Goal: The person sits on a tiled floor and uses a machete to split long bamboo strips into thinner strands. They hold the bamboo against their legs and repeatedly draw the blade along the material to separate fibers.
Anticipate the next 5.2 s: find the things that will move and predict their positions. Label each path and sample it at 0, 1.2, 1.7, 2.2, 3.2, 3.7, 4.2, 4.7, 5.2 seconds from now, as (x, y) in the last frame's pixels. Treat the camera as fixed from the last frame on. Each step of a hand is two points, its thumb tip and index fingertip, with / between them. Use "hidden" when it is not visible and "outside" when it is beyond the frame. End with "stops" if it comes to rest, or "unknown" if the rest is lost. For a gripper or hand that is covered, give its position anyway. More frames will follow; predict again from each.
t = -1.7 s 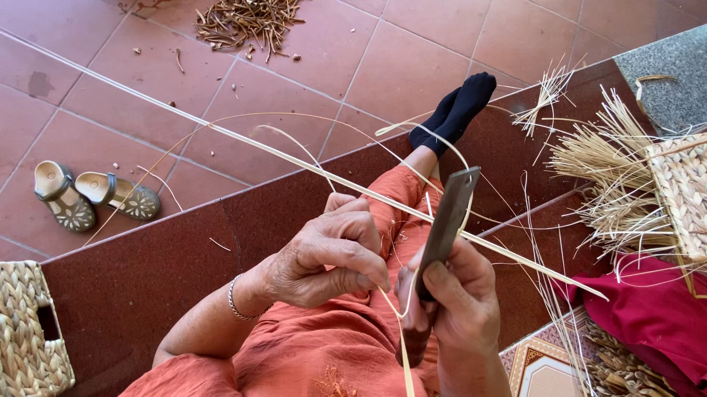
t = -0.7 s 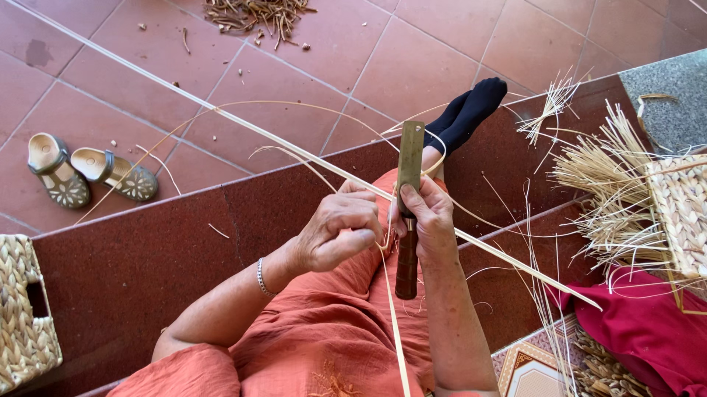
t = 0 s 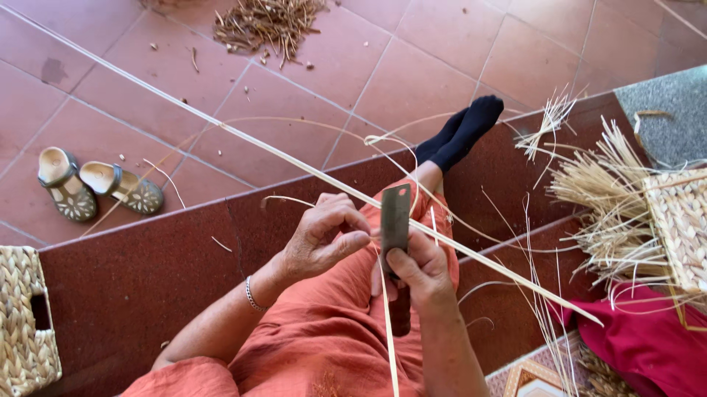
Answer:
machete with wooden handle: (395, 256) (398, 221) (400, 220) (405, 218) (378, 233) (365, 274) (383, 293) (405, 316) (432, 345)
long thin bamboo strip: (378, 240) (368, 217) (356, 209) (363, 178) (356, 220) (361, 266) (500, 220) (499, 224) (384, 384)
left hand: (367, 239)/(359, 235) (359, 223)/(360, 227) (339, 211)/(346, 218) (347, 181)/(349, 181) (350, 226)/(349, 218) (338, 264)/(339, 256) outside outside (337, 313)/(346, 301)
right hand: (395, 251)/(379, 234) (391, 191)/(383, 194) (386, 178)/(382, 184) (410, 186)/(387, 175) (373, 225)/(363, 217) (364, 271)/(348, 256) (363, 371)/(339, 372) outside/(359, 394) (414, 370)/(403, 355)

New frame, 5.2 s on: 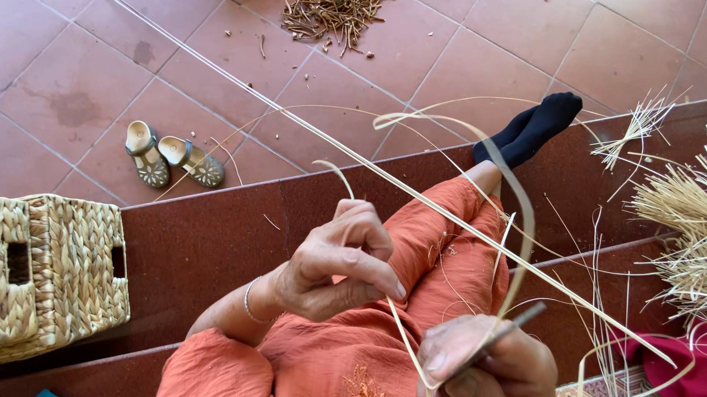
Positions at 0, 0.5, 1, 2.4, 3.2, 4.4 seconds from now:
machete with wooden handle: (481, 351) (444, 264) (429, 230) (463, 230) (422, 259) (370, 244)
long thin bamboo strip: (425, 380) (424, 319) (414, 279) (420, 215) (401, 185) (326, 231)
left hand: (384, 302)/(394, 291) (404, 305)/(413, 298) (381, 250)/(385, 254) (379, 228)/(384, 216) (373, 219)/(379, 214) (280, 278)/(282, 289)
right hand: (458, 373)/(446, 355) (440, 266)/(431, 251) (426, 220)/(420, 219) (463, 210)/(456, 208) (428, 244)/(412, 232) (367, 218)/(355, 200)

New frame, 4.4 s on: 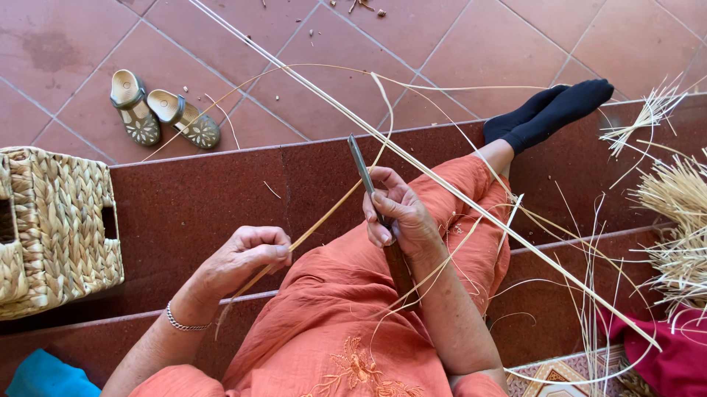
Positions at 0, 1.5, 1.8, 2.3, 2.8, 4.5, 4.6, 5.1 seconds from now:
machete with wooden handle: (382, 221) (392, 192) (376, 201) (403, 201) (431, 182) (435, 222) (405, 227) (333, 214)
long thin bamboo strip: (337, 205) (334, 193) (345, 190) (372, 185) (370, 170) (480, 65) (452, 62) (390, 80)
left hand: (287, 250)/(288, 261) (218, 270)/(225, 276) (280, 237)/(296, 219) (321, 225)/(326, 235) (224, 242)/(232, 245) outside (358, 20)/(366, 15) (417, 277)/(450, 256)
right hand: (382, 194)/(369, 174) (394, 166)/(393, 152) (373, 179)/(379, 168) (405, 174)/(403, 163) (441, 155)/(444, 142) (433, 202)/(429, 175) (400, 213)/(394, 189) (353, 232)/(351, 225)

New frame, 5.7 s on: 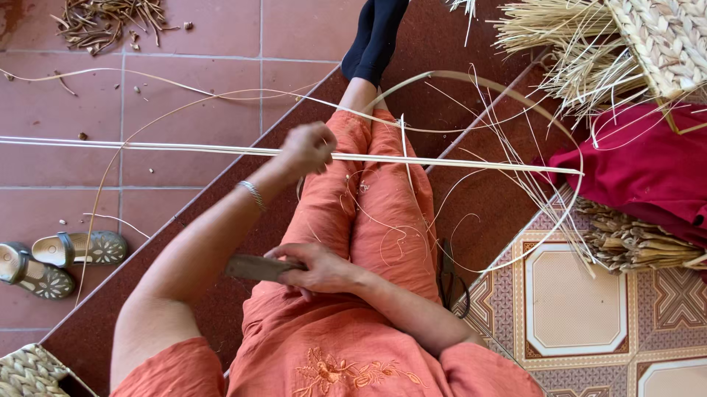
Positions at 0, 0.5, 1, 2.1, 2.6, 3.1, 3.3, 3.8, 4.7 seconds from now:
machete with wooden handle: (289, 271) (377, 215) (384, 212) (454, 212) (384, 195) (362, 215) (383, 204) (398, 192) (351, 216)
long thin bamboo strand: (552, 119) (411, 131) (411, 145) (369, 144) (365, 164) (374, 162) (358, 173) (336, 173) (321, 189)
left hand: (343, 141)/(342, 145) (308, 195)/(311, 191) (260, 227)/(262, 223) (160, 200)/(159, 196) (214, 202)/(205, 167) (305, 207)/(301, 206) (268, 221)/(263, 219) (185, 235)/(180, 232) (303, 208)/(300, 204)
right hand: (279, 279)/(262, 259) (376, 193)/(365, 163) (381, 188)/(376, 164) (487, 142)/(479, 126) (382, 174)/(384, 154) (359, 194)/(358, 173) (386, 181)/(384, 160) (403, 171)/(402, 148) (348, 196)/(347, 173)

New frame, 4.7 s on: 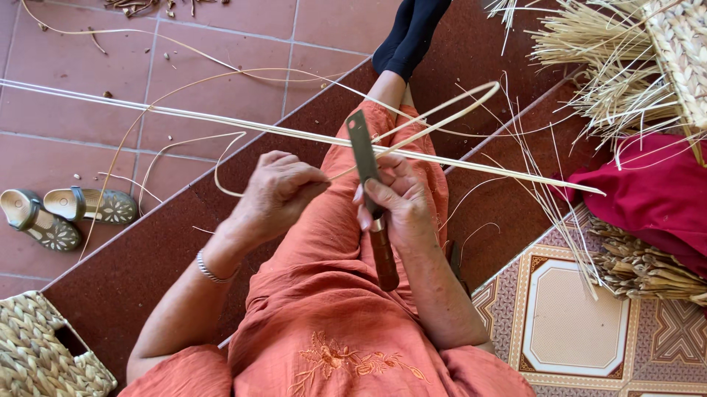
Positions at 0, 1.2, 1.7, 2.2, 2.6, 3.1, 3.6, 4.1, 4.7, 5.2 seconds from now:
machete with wooden handle: (372, 202) (358, 203) (387, 194) (400, 188) (419, 177) (461, 165) (544, 143) (379, 197) (403, 178) (442, 163)
long thin bamboo strand: (345, 172) (338, 183) (315, 192) (298, 199) (286, 205) (262, 203) (214, 187) (333, 180) (312, 194) (294, 198)
left hand: (325, 188)/(323, 184) (333, 185)/(334, 178) (290, 206)/(292, 202) (268, 219)/(269, 213) (251, 224)/(253, 218) (218, 227)/(226, 220) (189, 214)/(196, 202) (322, 190)/(328, 184) (295, 208)/(301, 203) (263, 216)/(268, 212)
right hand: (372, 182)/(374, 159) (355, 184)/(360, 164) (384, 175)/(387, 160) (400, 171)/(407, 153) (417, 160)/(423, 147) (461, 141)/(468, 127) (563, 116)/(562, 109) (370, 177)/(366, 156) (399, 162)/(402, 151) (441, 145)/(450, 134)

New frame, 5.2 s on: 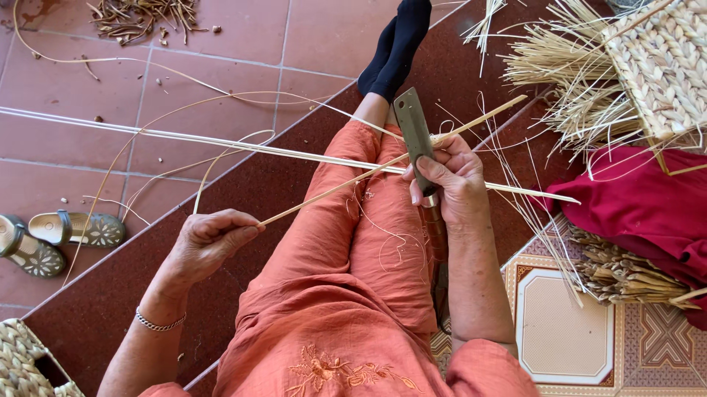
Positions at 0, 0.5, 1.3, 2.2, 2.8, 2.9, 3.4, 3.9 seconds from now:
machete with wooden handle: (423, 176) (475, 158) (356, 217) (385, 202) (429, 178) (441, 173) (478, 165) (423, 191)
long thin bamboo strand: (282, 214) (259, 214) (314, 198) (317, 214) (291, 228) (283, 232) (261, 230) (294, 202)
left hand: (252, 232)/(257, 229) (221, 234)/(227, 227) (309, 194)/(319, 203) (302, 225)/(311, 232) (266, 242)/(276, 250) (256, 242)/(266, 253) (230, 239)/(242, 247) (277, 211)/(285, 215)
right hand: (421, 159)/(429, 149) (485, 135)/(485, 132) (347, 203)/(338, 175) (375, 182)/(374, 179) (427, 158)/(426, 154) (444, 150)/(442, 149) (488, 140)/(474, 138) (425, 172)/(413, 137)

